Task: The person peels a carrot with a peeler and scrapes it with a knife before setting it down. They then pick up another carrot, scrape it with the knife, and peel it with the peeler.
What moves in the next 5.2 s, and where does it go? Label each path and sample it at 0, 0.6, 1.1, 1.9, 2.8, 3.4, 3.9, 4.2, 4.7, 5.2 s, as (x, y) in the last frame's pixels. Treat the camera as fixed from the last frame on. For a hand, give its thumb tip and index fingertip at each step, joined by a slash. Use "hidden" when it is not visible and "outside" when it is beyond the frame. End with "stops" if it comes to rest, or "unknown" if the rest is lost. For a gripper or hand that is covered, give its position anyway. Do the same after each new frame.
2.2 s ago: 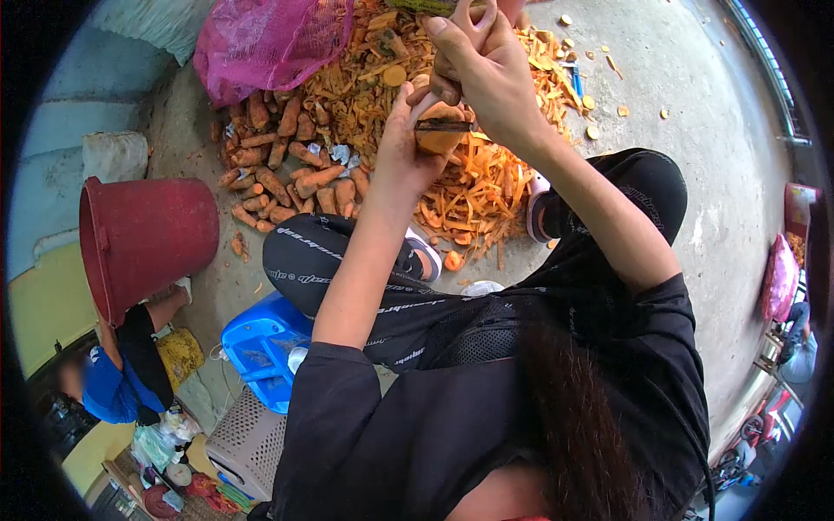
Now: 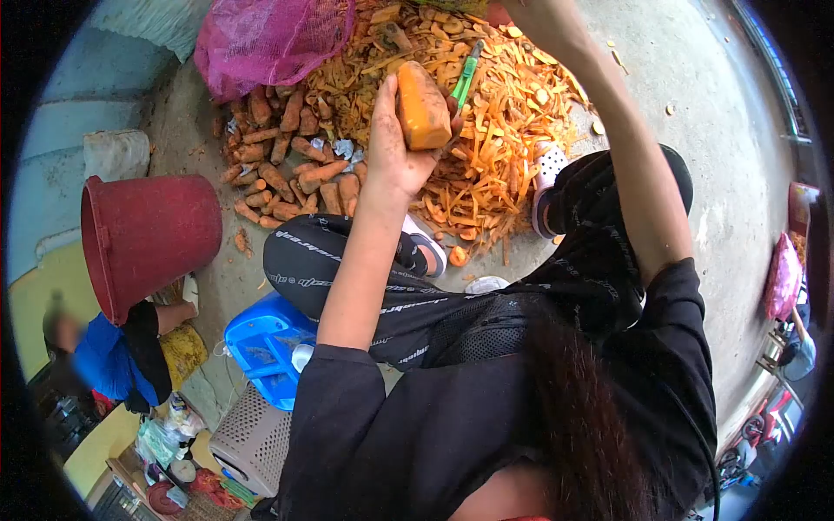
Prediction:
thick orange carrot: (422, 107) (435, 112) (433, 106) (429, 102) (431, 113) (476, 133) (434, 113) (441, 116) (437, 108) (442, 117)
pink Y-shaped peeler: hidden (449, 91) (451, 88) hidden (446, 98) (480, 34) (449, 85) stops
left hand: (387, 78)/(421, 80) (394, 83)/(435, 77) (398, 84)/(418, 77) (400, 77)/(429, 77) (406, 88)/(427, 74) (444, 93)/(492, 106) (383, 89)/(427, 77) (407, 92)/(441, 80) (385, 80)/(441, 79) (398, 91)/(436, 79)
right hand: outside outside/(451, 11) outside/(438, 12) outside/(449, 7) outside/(451, 17) outside outside/(461, 3) outside/(453, 7) outside outside/(446, 4)

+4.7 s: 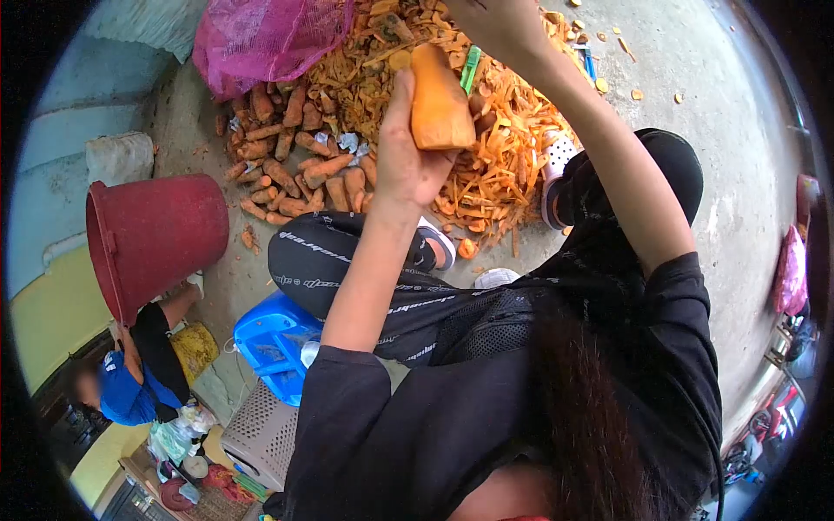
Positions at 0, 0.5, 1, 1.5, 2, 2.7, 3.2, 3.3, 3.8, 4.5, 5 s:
thick orange carrot: (439, 100) (445, 109) (441, 110) (470, 129) (417, 104) (457, 125) (452, 119) (445, 114) (458, 127) (425, 109) (421, 106)
pink Y-shaped peeler: (451, 78) (451, 78) (468, 33) (486, 13) (446, 87) (461, 67) (473, 25) (475, 16) (482, 11) (480, 29) (446, 101)
left hand: (383, 73)/(443, 69) (398, 84)/(437, 69) (398, 81)/(443, 80) (429, 94)/(478, 95) (388, 79)/(421, 67) (406, 81)/(441, 62) (403, 87)/(461, 86) (391, 82)/(452, 77) (411, 94)/(470, 102) (384, 75)/(424, 73) (392, 86)/(417, 74)
right hand: outside outside outside outside outside outside outside outside outside outside outside/(452, 11)

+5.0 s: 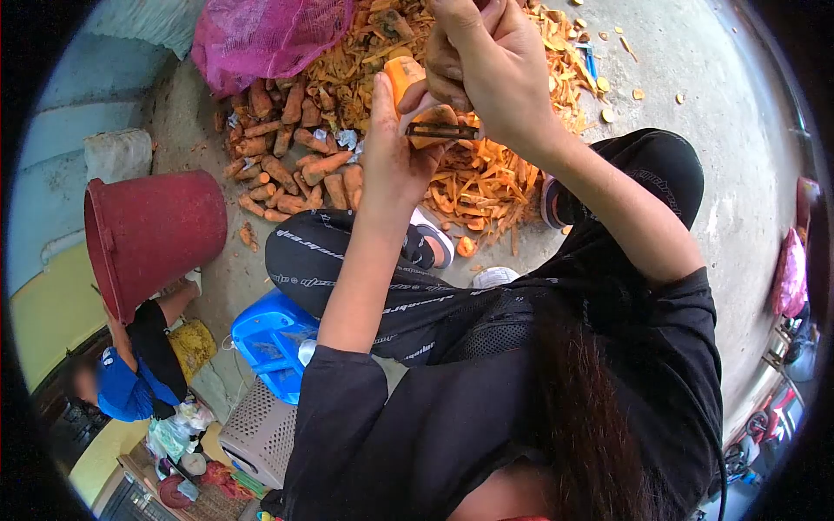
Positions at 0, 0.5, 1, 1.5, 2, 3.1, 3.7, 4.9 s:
thick orange carrot: (420, 104) (422, 102) (427, 106) (450, 119) (420, 111) (416, 103) (425, 108) (416, 103)
pink Y-shaped peeler: (446, 99) (445, 97) (454, 81) (496, 12) (450, 85) (444, 95) (452, 83) (442, 101)
left hand: (390, 84)/(417, 71) (377, 82)/(400, 85) (389, 78)/(419, 74) (413, 83)/(463, 86) (389, 82)/(422, 76) (391, 85)/(410, 86) (399, 74)/(422, 76) (372, 89)/(426, 78)
right hand: outside/(453, 7) outside/(431, 12) outside/(441, 10) outside outside outside/(441, 11) (428, 2)/(435, 18) outside/(459, 11)

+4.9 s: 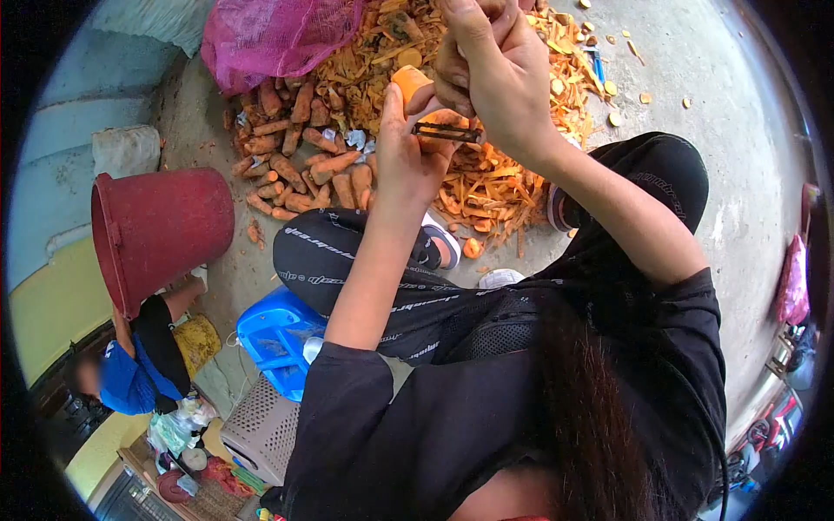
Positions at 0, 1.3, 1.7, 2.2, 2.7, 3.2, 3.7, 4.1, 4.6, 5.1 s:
thick orange carrot: (425, 104) (425, 109) (426, 103) (436, 105) (464, 125) (460, 125) (437, 111) stops
pink Y-shaped peeler: (451, 102) (461, 39) (446, 104) (463, 86) (472, 64) (481, 45) (507, 17) (501, 25) (453, 105) (479, 63)
left hand: (381, 89)/(435, 80) (383, 80)/(423, 72) (377, 87)/(434, 77) (411, 82)/(439, 74) (425, 89)/(473, 89) (419, 83)/(466, 84) (402, 74)/(441, 76) (392, 79)/(423, 70) (394, 80)/(438, 68) (391, 82)/(434, 70)
right hand: outside/(467, 14) outside outside/(466, 18) outside outside outside outside outside outside/(440, 14) outside

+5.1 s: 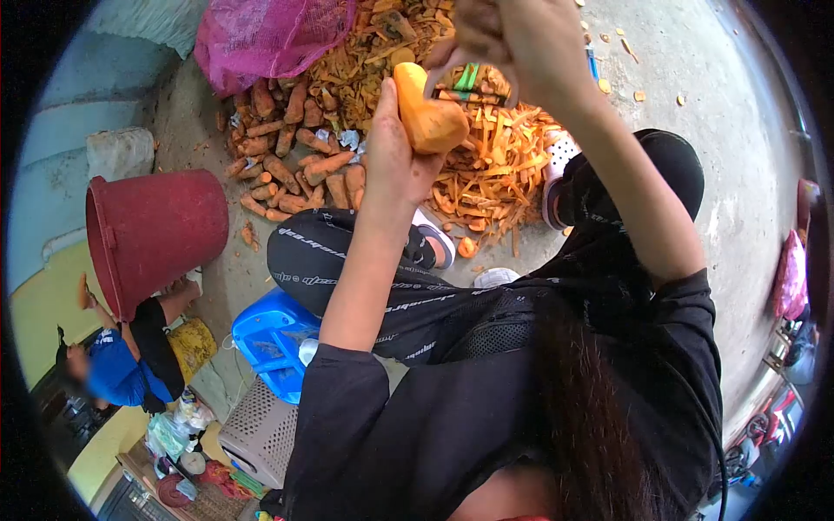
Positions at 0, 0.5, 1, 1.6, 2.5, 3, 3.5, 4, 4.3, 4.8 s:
thick orange carrot: (427, 112) (422, 106) (423, 109) (419, 107) (426, 104) (423, 100) (405, 97) (413, 95) (415, 113) (400, 103)
pink Y-shaped peeler: (473, 60) (449, 65) (578, 8) (442, 99) (439, 78) (437, 87) (574, 6) (516, 12) (505, 66) (509, 118)
left hand: (384, 81)/(427, 69) (383, 72)/(404, 57) (385, 75)/(423, 74) (384, 76)/(427, 64) (385, 78)/(418, 63) (371, 77)/(410, 62) (365, 72)/(416, 54) (413, 76)/(415, 69) (397, 71)/(405, 73) (312, 89)/(328, 84)

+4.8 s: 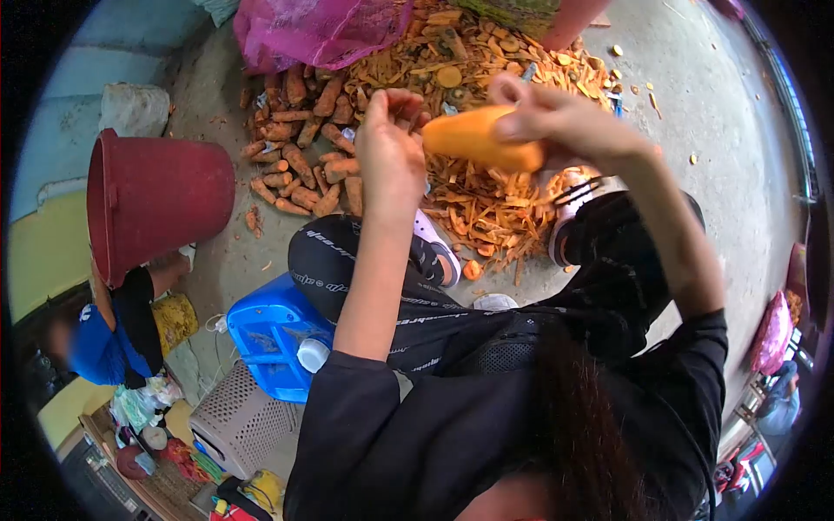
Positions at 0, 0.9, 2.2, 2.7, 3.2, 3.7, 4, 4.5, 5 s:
pink Y-shaped peeler: (567, 172) (531, 60) (494, 69) (478, 70) (475, 61) stops
green-handled knife: (507, 106) (507, 106) (507, 106) (507, 106) (510, 98) (507, 82) (506, 74) (530, 129) (512, 143)
dirty unpeeled carrot: (310, 130) (310, 130) (310, 130) (310, 130) (318, 131) (305, 130) (299, 109) (451, 128) (467, 147)
left hand: (381, 94)/(399, 94) (240, 163)/(240, 164) (313, 132)/(325, 128) (308, 128)/(298, 133) (325, 136)/(304, 132) (317, 125)/(301, 118) (311, 94)/(294, 81) (410, 92)/(438, 97) (444, 118)/(464, 116)
right hand: (497, 134)/(502, 114) (524, 66)/(532, 63) (485, 72)/(493, 71) (467, 70)/(480, 67) (501, 69)/(536, 59) (504, 96)/(521, 87) (504, 66)/(499, 71) (481, 185)/(532, 133) (478, 197)/(531, 159)

